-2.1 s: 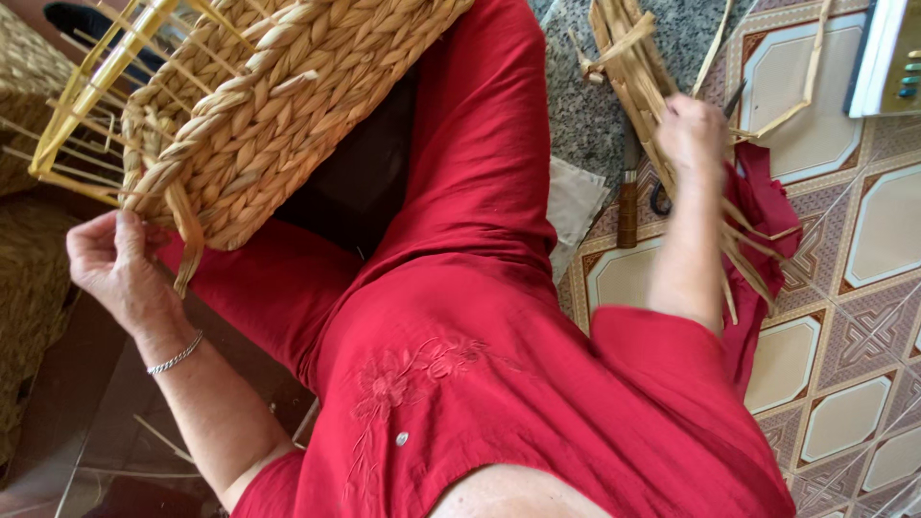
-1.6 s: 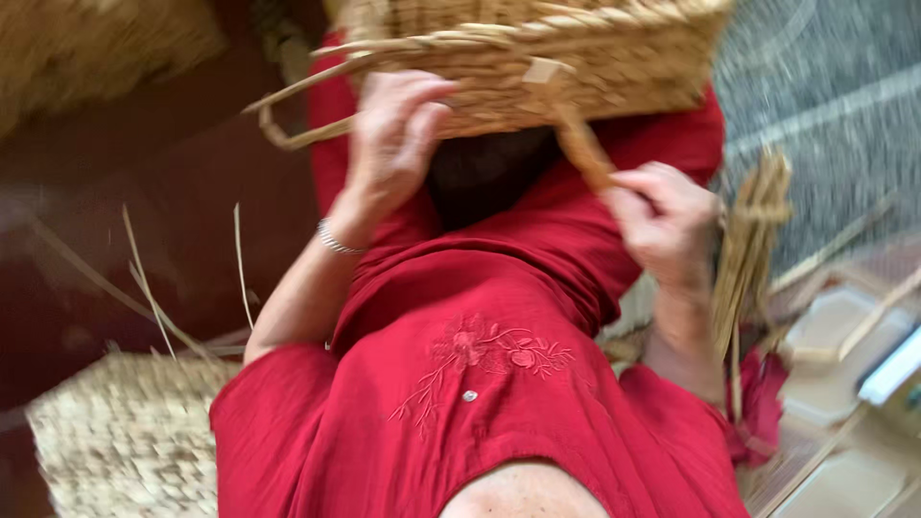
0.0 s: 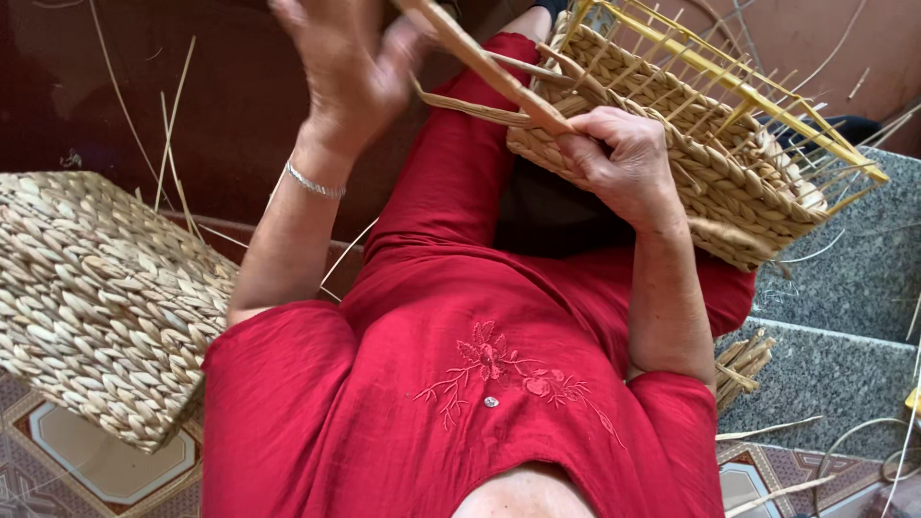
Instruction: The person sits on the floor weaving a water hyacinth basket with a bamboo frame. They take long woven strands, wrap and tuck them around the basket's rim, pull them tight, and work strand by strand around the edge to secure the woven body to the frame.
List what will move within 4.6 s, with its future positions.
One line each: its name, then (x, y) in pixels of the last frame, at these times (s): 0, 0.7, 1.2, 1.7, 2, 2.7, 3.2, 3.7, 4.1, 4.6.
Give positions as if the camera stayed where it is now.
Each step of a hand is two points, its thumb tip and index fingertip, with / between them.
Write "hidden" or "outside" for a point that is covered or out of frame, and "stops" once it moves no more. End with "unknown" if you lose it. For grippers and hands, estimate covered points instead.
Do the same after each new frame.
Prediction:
long dried water hyacinth strand: (540, 111) (542, 121) (560, 102) (529, 136) (546, 128) (539, 132) (531, 145) (534, 134) (577, 114) (553, 132)
left hand: (427, 23)/outside (438, 62)/(450, 41) (473, 134)/(468, 133) (452, 97)/(460, 80) (474, 124)/(467, 124) (488, 141)/(480, 132) (508, 164)/(521, 126) (516, 121)/(515, 122) (434, 83)/(444, 57) (496, 110)/(508, 86)
right hand: (563, 142)/(562, 125) (544, 130)/(540, 106) (574, 94)/(568, 88) (526, 135)/(529, 126) (547, 120)/(540, 119) (534, 122)/(538, 123) (522, 134)/(526, 126) (525, 123)/(527, 120) (607, 141)/(609, 116) (573, 147)/(568, 123)

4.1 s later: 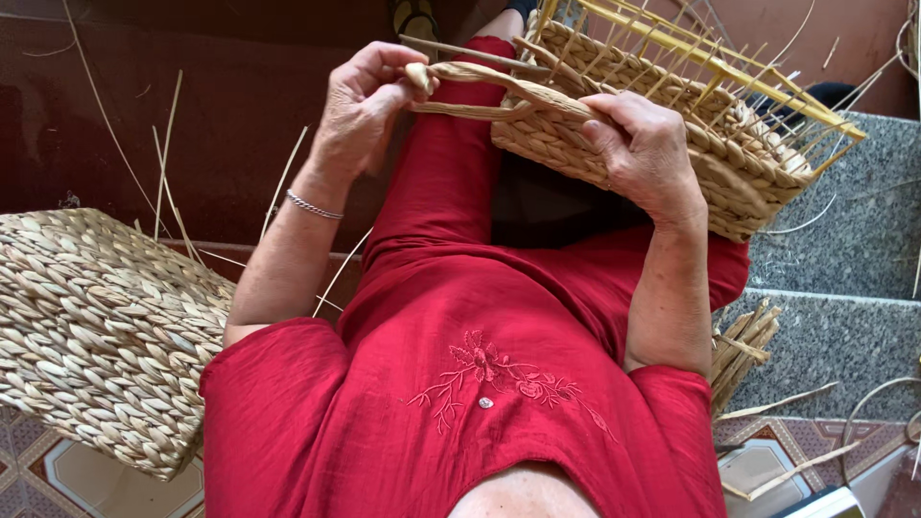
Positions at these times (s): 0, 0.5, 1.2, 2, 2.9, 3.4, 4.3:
long dried water hyacinth strand: (554, 101) (532, 119) (522, 123) (523, 155) (562, 130) (561, 141) (574, 155)
left hand: (413, 84)/(421, 58) (476, 103)/(485, 78) (477, 112)/(474, 98) (519, 166)/(525, 133) (450, 140)/(457, 123) (465, 132)/(476, 97) (465, 134)/(465, 127)
right hand: (587, 123)/(585, 99) (554, 132)/(547, 109) (535, 130)/(538, 125) (529, 144)/(533, 133) (687, 128)/(691, 122) (552, 139)/(551, 128) (547, 135)/(545, 130)

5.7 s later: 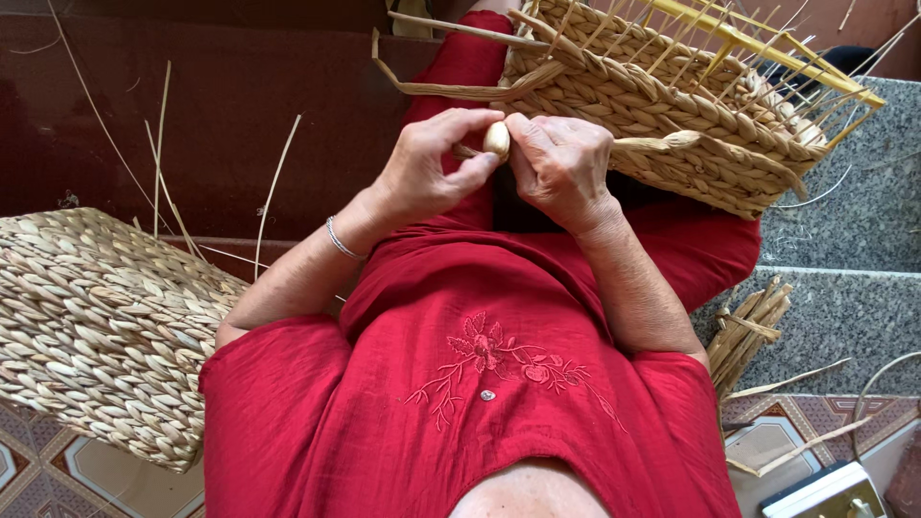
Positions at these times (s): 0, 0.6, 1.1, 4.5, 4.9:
long dried water hyacinth strand: (583, 142) (582, 141) (562, 127) (782, 87) (462, 2)
left hand: (492, 155)/(494, 116) (475, 109)/(482, 89) (416, 58)/(421, 39) (546, 176)/(546, 193) (264, 39)/outside
right hand: (508, 134)/(508, 121) (510, 125)/(511, 96) (508, 105)/(515, 103) unknown

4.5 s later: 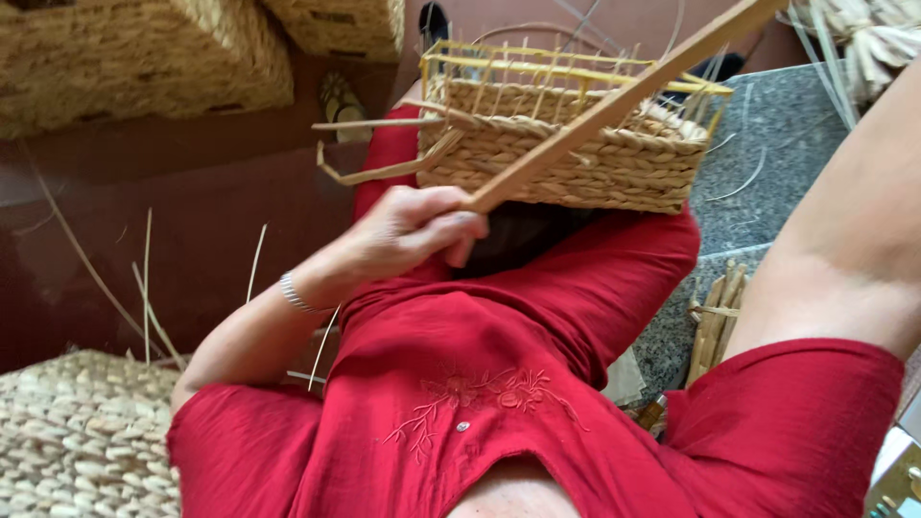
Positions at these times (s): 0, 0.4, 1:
long dried water hyacinth strand: (619, 105) (368, 105) (327, 143)
left hand: (464, 218)/(472, 233) (219, 169)/(211, 113) (421, 125)/(412, 118)

